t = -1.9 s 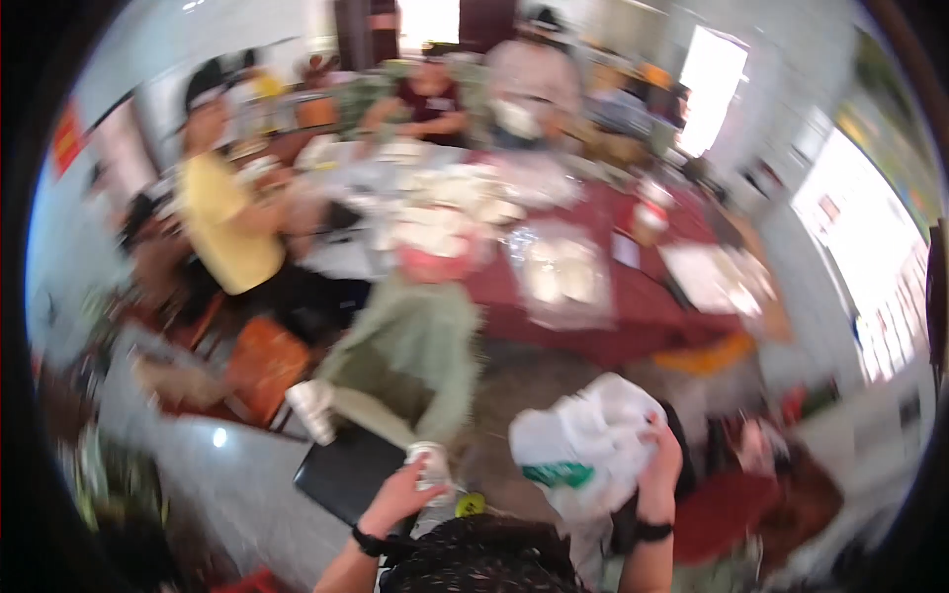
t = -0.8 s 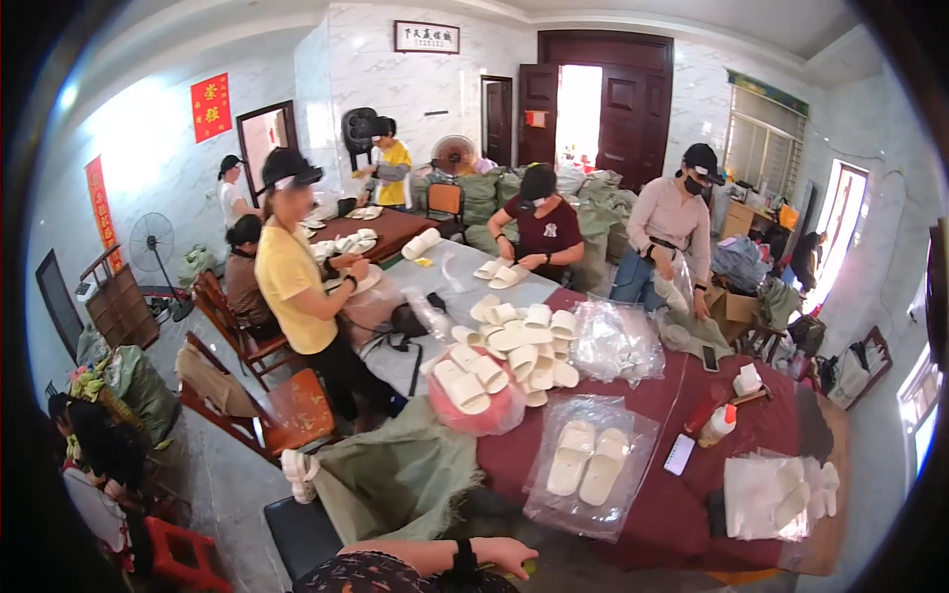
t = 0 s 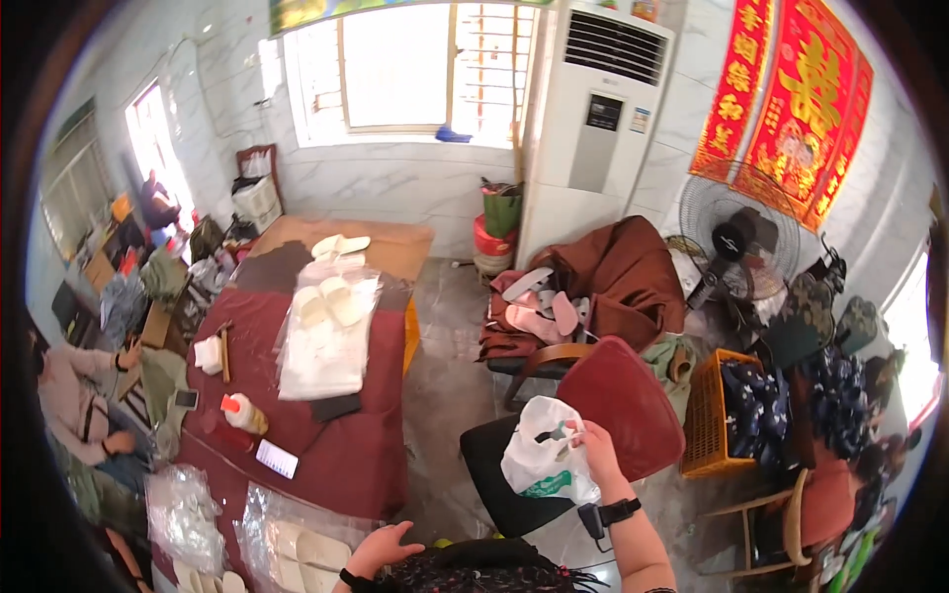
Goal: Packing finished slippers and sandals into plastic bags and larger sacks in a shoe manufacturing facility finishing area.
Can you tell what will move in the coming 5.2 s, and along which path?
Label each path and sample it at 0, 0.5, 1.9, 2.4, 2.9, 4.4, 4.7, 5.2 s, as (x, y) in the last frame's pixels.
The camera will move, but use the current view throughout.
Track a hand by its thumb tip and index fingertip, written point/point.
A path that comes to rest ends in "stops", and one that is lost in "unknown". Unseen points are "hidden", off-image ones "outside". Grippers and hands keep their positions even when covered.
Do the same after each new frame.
white plastic bag with green print: (549, 452) (560, 434) (572, 275) (591, 238) (582, 275) (574, 293) hidden hidden
left hand: (424, 549)/(409, 523) (436, 490)/(431, 477) (567, 324)/(581, 329) (529, 321)/(539, 322) (533, 325)/(546, 323) (514, 409)/(523, 404) (527, 496)/(533, 492) (574, 539)/(578, 532)
right hand: (577, 437)/(565, 425) (567, 435)/(559, 422) (581, 267)/(572, 274) (594, 255)/(590, 249) (589, 288)/(593, 290) (499, 581)/(499, 586) outside outside

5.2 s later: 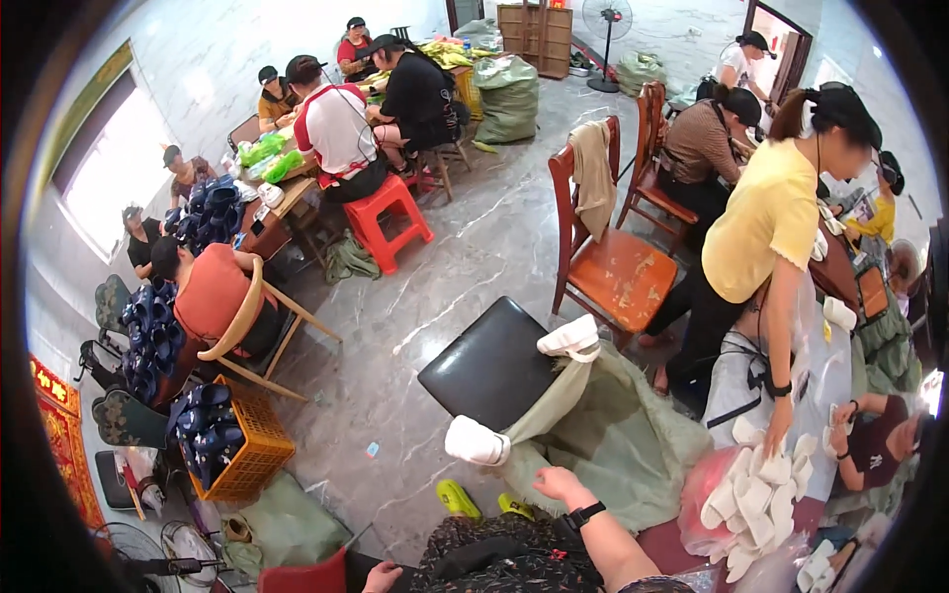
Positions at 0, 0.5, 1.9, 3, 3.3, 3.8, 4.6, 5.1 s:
left hand: (401, 568)/(396, 562) (332, 495)/(332, 489) (428, 172)/(428, 173) (547, 92)/(545, 93) (597, 76)/(595, 78) (611, 76)/(608, 79) (708, 73)/(711, 77) (739, 98)/(738, 109)
right hand: (534, 486)/(538, 477) (519, 437)/(531, 430) (517, 160)/(525, 165) (616, 76)/(619, 79) (641, 71)/(643, 75) (670, 66)/(673, 68) (694, 61)/(696, 62) (717, 71)/(719, 72)

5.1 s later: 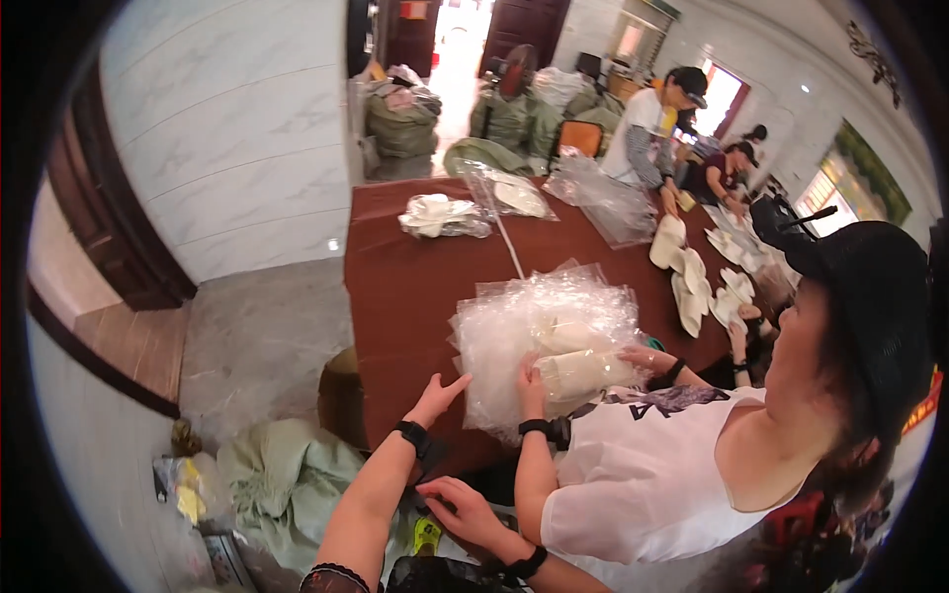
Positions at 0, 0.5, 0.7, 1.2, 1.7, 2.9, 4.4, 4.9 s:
large stack of clear plastic bags: (534, 344) (534, 344) (534, 344) (539, 340) (551, 334) (499, 363) (439, 357) (425, 365)
left hand: (470, 377)/(439, 378) (491, 371)/(480, 377) (489, 366)/(484, 371) (483, 373)/(480, 372) (481, 377)/(482, 370) (418, 349)/(420, 342) (368, 359)/(337, 345) (364, 396)/(347, 378)
right hand: (432, 500)/(424, 489) (462, 421)/(462, 415) (464, 422)/(463, 415) (503, 380)/(518, 363) (520, 351)/(543, 331) (483, 396)/(493, 369) (496, 353)/(530, 346) (511, 334)/(514, 333)

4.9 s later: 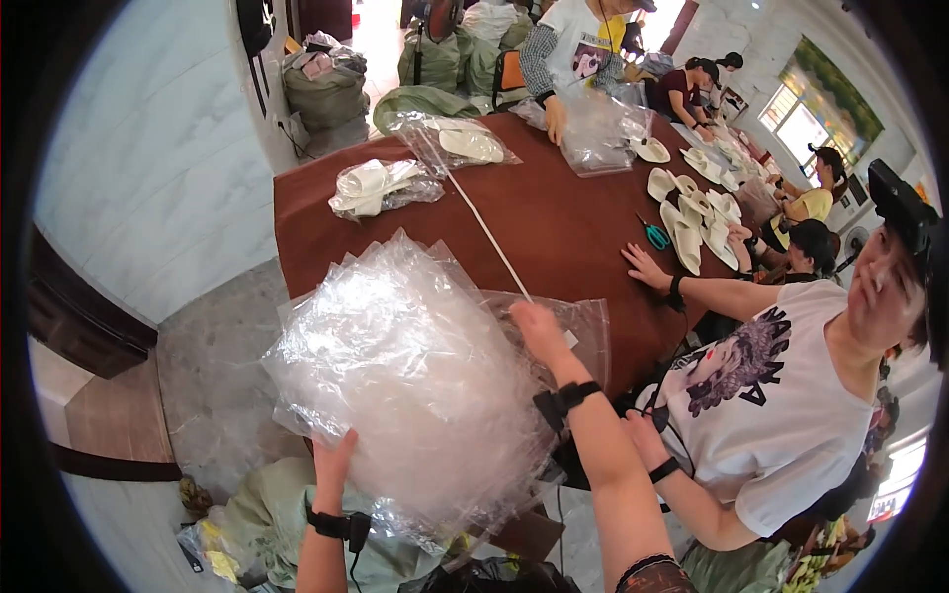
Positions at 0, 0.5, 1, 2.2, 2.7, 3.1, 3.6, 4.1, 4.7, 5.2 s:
large stack of clear plastic bags: (412, 385) (414, 386) (401, 401) (408, 390) (397, 422) (400, 422) (404, 425) (443, 422) (440, 425) (433, 422)
single clear plastic bag: (571, 341) (544, 267) (349, 354) hidden hidden hidden hidden hidden hidden hidden
smaller bunch of clear plastic bags: (626, 129) (626, 129) (626, 129) (626, 129) (626, 129) (626, 129) (626, 129) (437, 391) (426, 418) (411, 428)
left hand: (353, 433)/(328, 413) (352, 427)/(331, 413) (357, 424)/(335, 416) (348, 432)/(330, 416) (338, 450)/(344, 438) (341, 454)/(346, 441) (351, 466)/(349, 452) (380, 415)/(375, 404) (368, 438)/(381, 424) (322, 432)/(363, 430)
right hand: (509, 318)/(512, 311) (586, 259)/(594, 260) (419, 325)/(411, 334) (439, 352)/(483, 315) (424, 382)/(467, 341) (450, 400)/(471, 400) (461, 402)/(467, 391) outside/(493, 592) (425, 482)/(439, 423) (441, 502)/(441, 432)

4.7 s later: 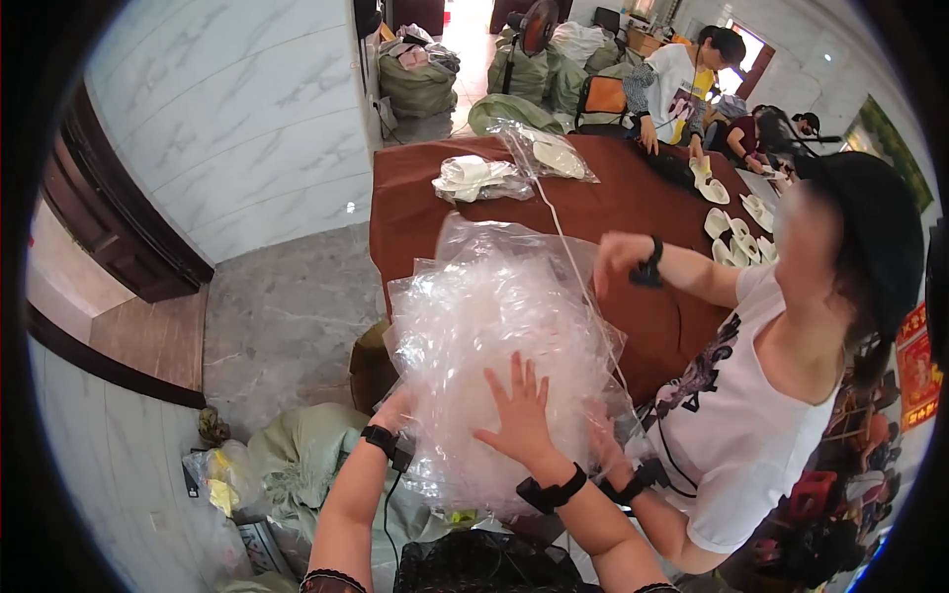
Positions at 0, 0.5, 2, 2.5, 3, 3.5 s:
large stack of clear plastic bags: (497, 382) (489, 382) (499, 376) (494, 379) (480, 380) (461, 377)
left hand: (425, 388)/(439, 379) (388, 371)/(423, 378) (428, 391)/(438, 374) (451, 393)/(445, 382) (415, 394)/(412, 393) (408, 414)/(402, 392)
right hand: (478, 423)/(505, 370) (500, 427)/(515, 367) (460, 392)/(490, 340) (458, 429)/(451, 370) (536, 366)/(610, 342) (521, 371)/(572, 353)

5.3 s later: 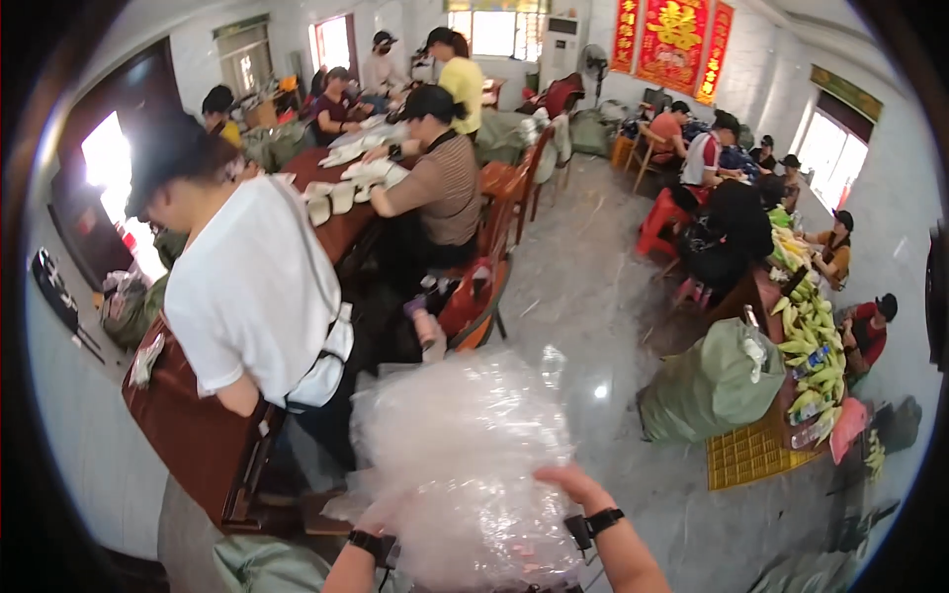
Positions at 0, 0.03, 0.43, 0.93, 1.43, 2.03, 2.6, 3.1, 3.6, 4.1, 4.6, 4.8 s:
large stack of clear plastic bags: (463, 467) (484, 460) (582, 358) (663, 243) (639, 170) (644, 130) (614, 103) (592, 90) (547, 79) (517, 69) (493, 76) (476, 89)
left hand: (401, 500)/(412, 494) (426, 483)/(437, 477) (530, 371)/(535, 364) (635, 218)/(640, 226) (619, 151)/(621, 161) (631, 119)/(633, 126) (600, 92)/(602, 96) (581, 86)/(583, 87) unknown
right hand: (529, 477)/(525, 468) (556, 467)/(552, 458) (637, 384)/(631, 380) (700, 275)/(692, 279) (669, 187)/(665, 192) (667, 134)/(664, 139) (634, 107)/(632, 110) (610, 92)/(609, 95) (559, 73)/(555, 73) (519, 69)/(513, 71) (490, 75)/(485, 76) (477, 86)/(472, 89)

